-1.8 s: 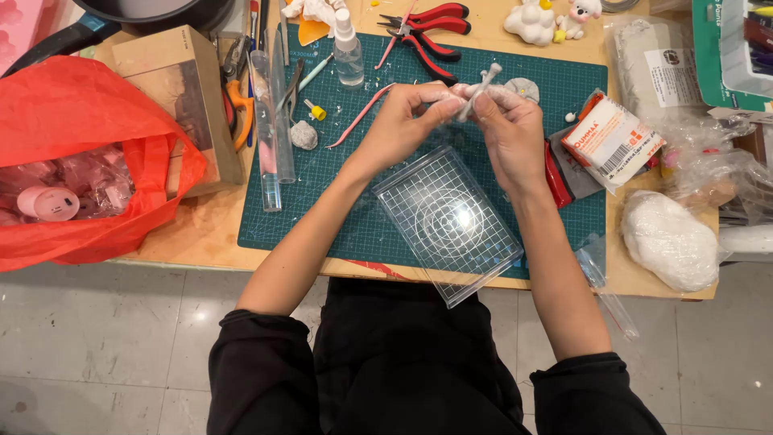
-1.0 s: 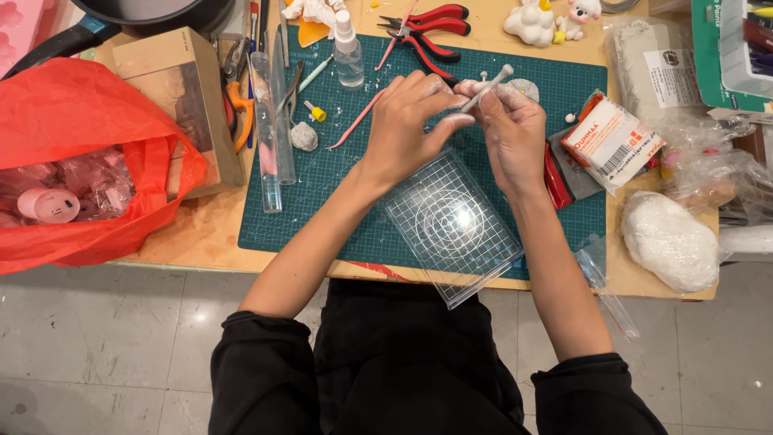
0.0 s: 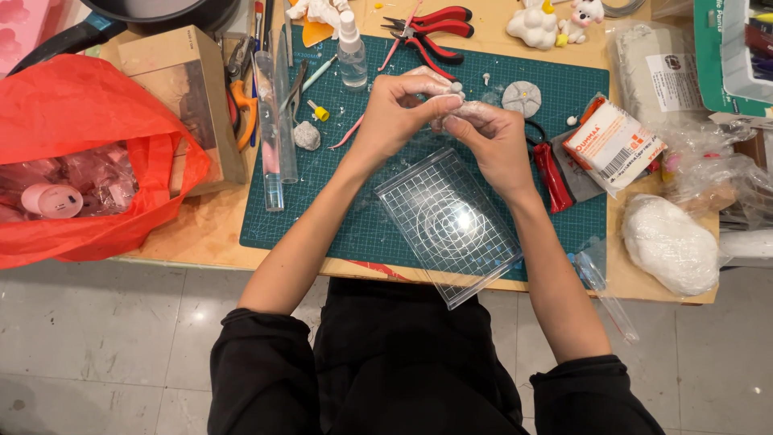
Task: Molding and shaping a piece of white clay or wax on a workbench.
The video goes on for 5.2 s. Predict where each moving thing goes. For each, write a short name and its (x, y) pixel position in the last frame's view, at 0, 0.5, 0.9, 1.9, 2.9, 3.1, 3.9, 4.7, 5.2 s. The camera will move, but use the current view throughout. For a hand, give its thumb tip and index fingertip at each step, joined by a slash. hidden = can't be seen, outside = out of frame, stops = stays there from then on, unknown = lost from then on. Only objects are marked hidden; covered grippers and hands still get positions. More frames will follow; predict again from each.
grey clay stick with knobbed end: (449, 103) (456, 116) (464, 118) (466, 117) (465, 111) (467, 112) (477, 114) (497, 111) (488, 113)
left hand: (453, 101)/(457, 96) (454, 107)/(455, 101) (456, 107)/(458, 99) (458, 118)/(462, 110) (451, 107)/(466, 85) (452, 111)/(464, 97) (449, 93)/(458, 69) (404, 134)/(403, 127) (442, 84)/(438, 78)
right hand: (449, 122)/(440, 115) (467, 109)/(445, 117) (470, 108)/(453, 114) (470, 116)/(458, 122) (470, 114)/(454, 115) (470, 113)/(450, 119) (482, 104)/(460, 105) (498, 108)/(485, 108) (493, 105)/(464, 100)

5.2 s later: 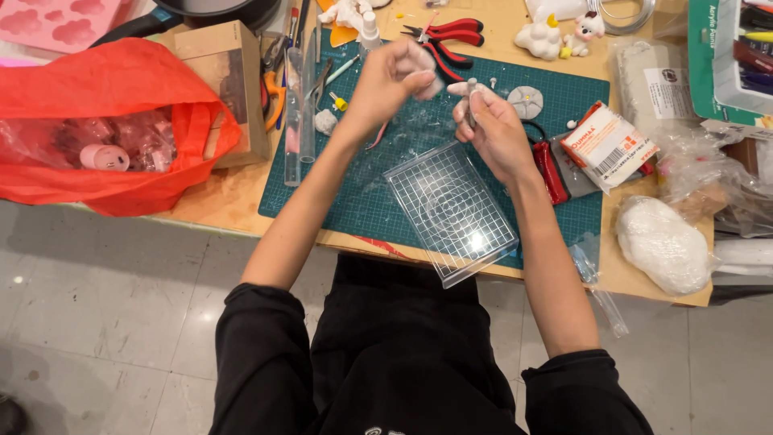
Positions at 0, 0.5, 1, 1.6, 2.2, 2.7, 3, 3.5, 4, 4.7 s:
grey clay stick with knobbed end: (471, 101) (462, 96) (464, 95) (460, 97) (461, 94) (465, 92) (462, 94) (458, 95) (456, 94) (465, 88)
left hand: (432, 74)/(429, 69) (422, 47)/(428, 55) (422, 62)/(425, 72) (413, 53)/(426, 69) (422, 57)/(435, 67) (428, 69)/(439, 61) (421, 59)/(429, 70) (428, 74)/(425, 71) (428, 72)/(423, 71) (423, 64)/(431, 73)
right hand: (475, 93)/(451, 90) (466, 87)/(444, 89) (466, 86)/(445, 88) (462, 90)/(441, 91) stops

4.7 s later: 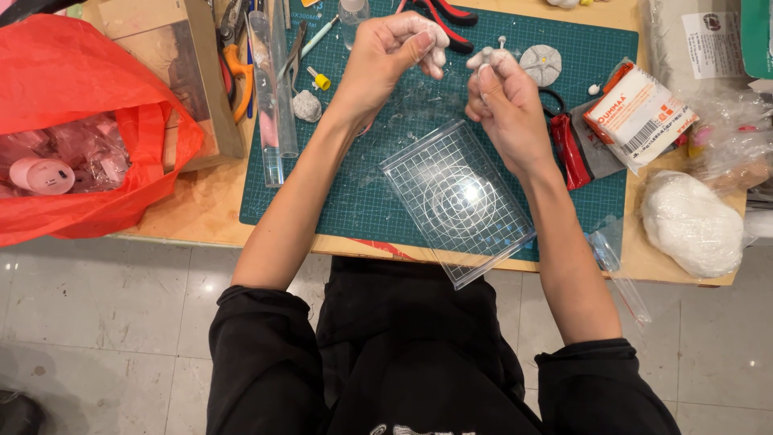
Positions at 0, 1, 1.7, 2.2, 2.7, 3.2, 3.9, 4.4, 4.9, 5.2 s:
grey clay stick with knobbed end: (487, 64) (477, 70) (491, 70) (486, 74) (467, 74) stops
left hand: (434, 35)/(443, 45) (460, 68)/(464, 81) (470, 69)/(480, 69) (447, 43)/(455, 40) (450, 58)/(451, 49) (451, 65)/(452, 58) (452, 72)/(452, 57) (455, 73)/(455, 50) (450, 74)/(453, 52) (450, 76)/(451, 61)
right hand: (483, 69)/(470, 68) (476, 77)/(470, 62) (483, 72)/(486, 57) (470, 79)/(466, 55) (475, 73)/(460, 76) (476, 71)/(465, 84) (473, 76)/(463, 82) (475, 74)/(462, 81) (479, 71)/(469, 97) (476, 73)/(464, 96)

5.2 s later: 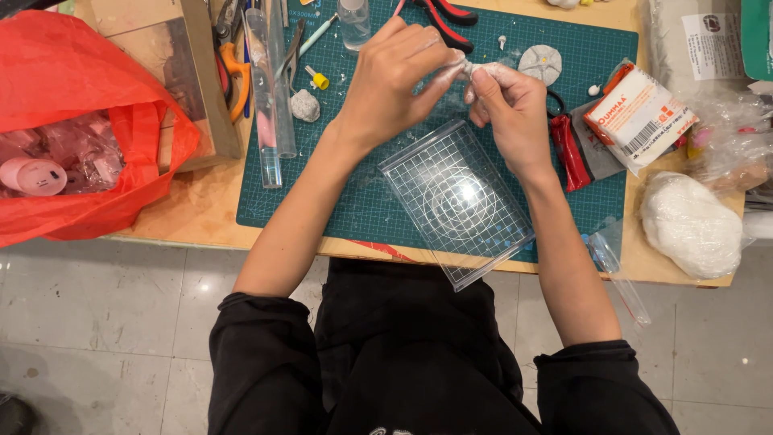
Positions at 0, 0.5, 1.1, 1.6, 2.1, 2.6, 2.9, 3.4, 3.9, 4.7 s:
grey clay stick with knobbed end: (469, 73) (468, 71) (468, 68) (470, 68) (470, 68) (471, 69) (471, 72) (477, 85) (489, 72) (489, 68)
left hand: (451, 74)/(452, 58) (453, 61)/(459, 42) (455, 61)/(458, 47) (457, 67)/(455, 56) (458, 76)/(465, 43) (456, 75)/(465, 47) (455, 71)/(458, 57) (444, 38)/(458, 16) (391, 75)/(376, 67) (356, 61)/(352, 57)
right hand: (477, 71)/(465, 94) (482, 70)/(463, 79) (478, 72)/(464, 81) (479, 71)/(464, 76) (479, 72)/(466, 85) (479, 73)/(465, 83) (478, 74)/(462, 87) (488, 68)/(461, 56) (498, 54)/(484, 36) (501, 48)/(480, 41)

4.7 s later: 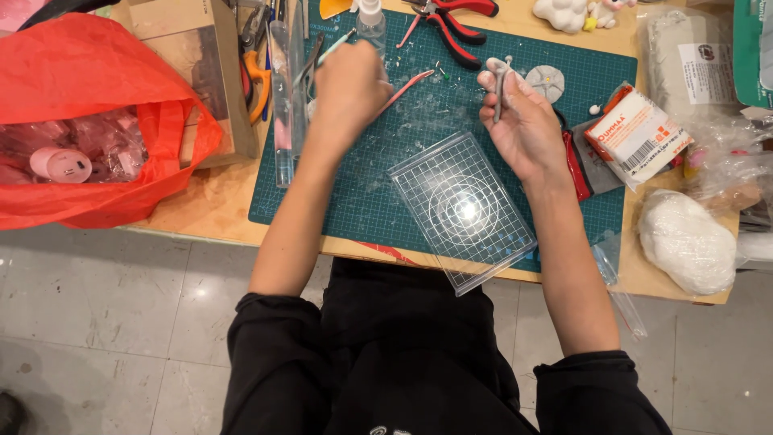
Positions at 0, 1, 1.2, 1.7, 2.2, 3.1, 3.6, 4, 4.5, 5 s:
pink curved sculpting tool: (396, 97) (428, 60) (433, 49) (444, 72) (446, 74) (448, 78) (443, 74) (441, 69) stops
left hand: (374, 80)/(371, 76) (447, 57)/(463, 24) (449, 58)/(464, 48) (467, 76)/(473, 71) (468, 80)/(474, 74) (469, 83)/(473, 80) (465, 78)/(469, 78) (462, 74)/(465, 74) (456, 67)/(462, 69) (457, 69)/(463, 71)
right hand: (511, 74)/(491, 66) (510, 76)/(493, 62) (510, 75)/(491, 65) (507, 75)/(485, 73) (509, 76)/(490, 71) (509, 79)/(493, 68) (505, 82)/(495, 67) (512, 77)/(492, 67) (508, 81)/(502, 61) (508, 83)/(506, 59)

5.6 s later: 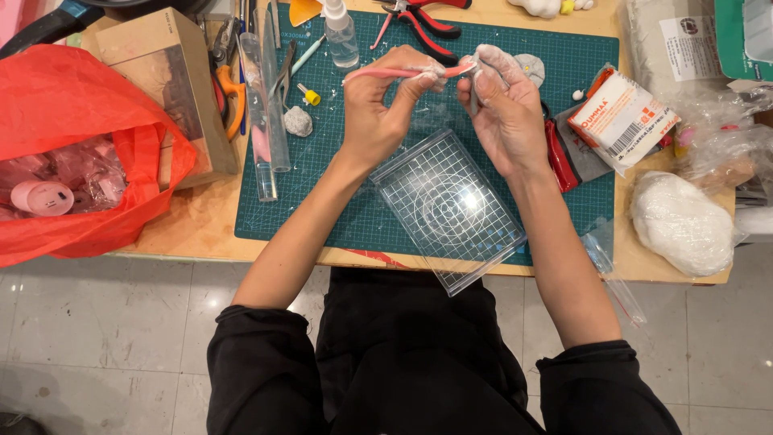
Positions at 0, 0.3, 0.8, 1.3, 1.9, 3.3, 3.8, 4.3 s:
pink curved sculpting tool: (408, 74) (410, 75) (407, 75) (411, 81) (396, 62) (413, 82) (414, 82) (409, 77)
left hand: (431, 73)/(438, 73) (432, 76)/(437, 76) (431, 75)/(437, 77) (436, 79)/(442, 77) (417, 59)/(426, 54) (440, 82)/(442, 77) (441, 82)/(443, 76) (432, 78)/(436, 78)

